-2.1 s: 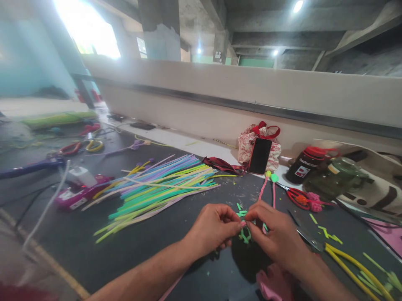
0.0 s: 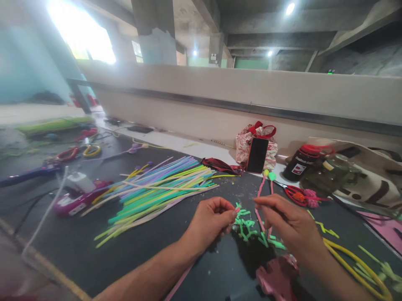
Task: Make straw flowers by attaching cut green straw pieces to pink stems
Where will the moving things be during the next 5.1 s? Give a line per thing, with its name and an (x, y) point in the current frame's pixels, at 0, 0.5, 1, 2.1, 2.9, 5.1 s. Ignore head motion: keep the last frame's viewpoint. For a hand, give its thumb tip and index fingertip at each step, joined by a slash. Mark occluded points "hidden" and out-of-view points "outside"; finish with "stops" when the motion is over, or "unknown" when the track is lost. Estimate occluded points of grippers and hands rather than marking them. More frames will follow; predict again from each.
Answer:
long pink stem: (183, 278) (193, 269) (210, 247) (210, 257) (209, 259) (206, 262)
pink hot glue gun: (277, 278) (277, 278) hidden hidden (285, 260) (286, 295)
left hand: (240, 212)/(233, 215) (237, 211)/(233, 212) (234, 211)/(231, 208) (231, 211)/(228, 212) (235, 216)/(233, 216) (235, 210)/(230, 213)

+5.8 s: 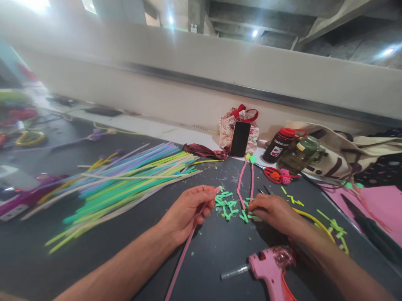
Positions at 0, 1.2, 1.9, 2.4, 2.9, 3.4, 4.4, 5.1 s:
long pink stem: (188, 241) (190, 244) (182, 250) (185, 245) (186, 245) (189, 242) (187, 251) (173, 260)
short green straw piece: hidden (249, 200) (227, 197) (222, 197) (223, 202) (223, 200) (230, 204) (228, 204)
left hand: (217, 194)/(213, 197) (219, 199)/(217, 202) (223, 197)/(218, 199) (223, 199)/(215, 194) (224, 205)/(218, 198) (222, 202)/(215, 195) (227, 205)/(226, 214) (226, 199)/(222, 225)
right hand: (255, 211)/(249, 214) (249, 200)/(246, 199) (231, 197)/(231, 201) (226, 202)/(225, 206) (224, 207)/(225, 213) (224, 203)/(224, 207) (234, 203)/(234, 210) (232, 205)/(233, 214)

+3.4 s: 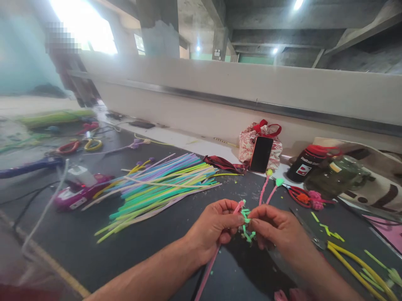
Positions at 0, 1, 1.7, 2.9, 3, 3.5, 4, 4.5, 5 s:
long pink stem: (214, 258) (211, 267) (198, 274) (199, 272) (200, 271) (203, 269) (203, 268) (200, 268) (213, 261)
short green straw piece: (247, 218) (255, 224) (252, 224) (252, 223) (252, 223) (251, 222) (250, 221) (250, 220) (249, 214)
left hand: (248, 221)/(239, 212) (252, 225)/(250, 235) (250, 218)/(246, 246) (251, 221)/(250, 242) (251, 219)/(252, 239) (250, 221)/(255, 227) (249, 221)/(253, 226) (250, 220)/(250, 227) (249, 219)/(248, 228)
right hand: (249, 222)/(248, 226) (259, 223)/(259, 231) (257, 226)/(257, 235) (255, 223)/(254, 230) (256, 223)/(256, 231) (255, 220)/(256, 228) (256, 219)/(256, 227) (256, 221)/(254, 227) (265, 216)/(257, 212)

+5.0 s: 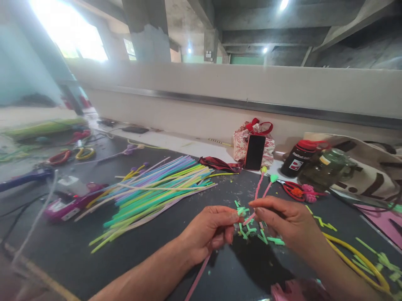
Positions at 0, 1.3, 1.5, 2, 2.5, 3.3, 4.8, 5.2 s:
long pink stem: (207, 261) (204, 263) (205, 260) (206, 258) (204, 257) (219, 246) (209, 259) (208, 263)
short green straw piece: (241, 212) (241, 216) (241, 215) (238, 210) (237, 204) (231, 198) (238, 204) (237, 205)
left hand: (241, 217)/(241, 226) (239, 220)/(240, 228) (239, 219)/(240, 225) (235, 214)/(234, 223) (233, 206)/(241, 215) (236, 213)/(230, 219) (240, 213)/(235, 221) (241, 214)/(235, 222)
right hand: (256, 212)/(250, 209) (251, 226)/(243, 215) (252, 224)/(244, 213) (253, 221)/(246, 211) (253, 217)/(246, 210) (250, 217)/(245, 215) (294, 238)/(301, 248) (277, 236)/(269, 240)

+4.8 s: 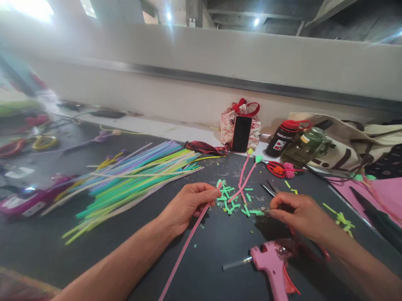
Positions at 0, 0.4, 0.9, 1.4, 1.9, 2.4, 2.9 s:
long pink stem: (190, 237) (189, 240) (187, 240) (187, 241) (187, 241) (187, 248) (195, 236)
pink hot glue gun: (272, 261) (272, 261) (272, 261) (272, 261) (272, 261) (272, 261) (307, 236)
right hand: (272, 210)/(277, 217) (257, 209)/(251, 213) (245, 188)/(236, 188) (239, 194)/(232, 197) (247, 192)/(240, 192) unknown

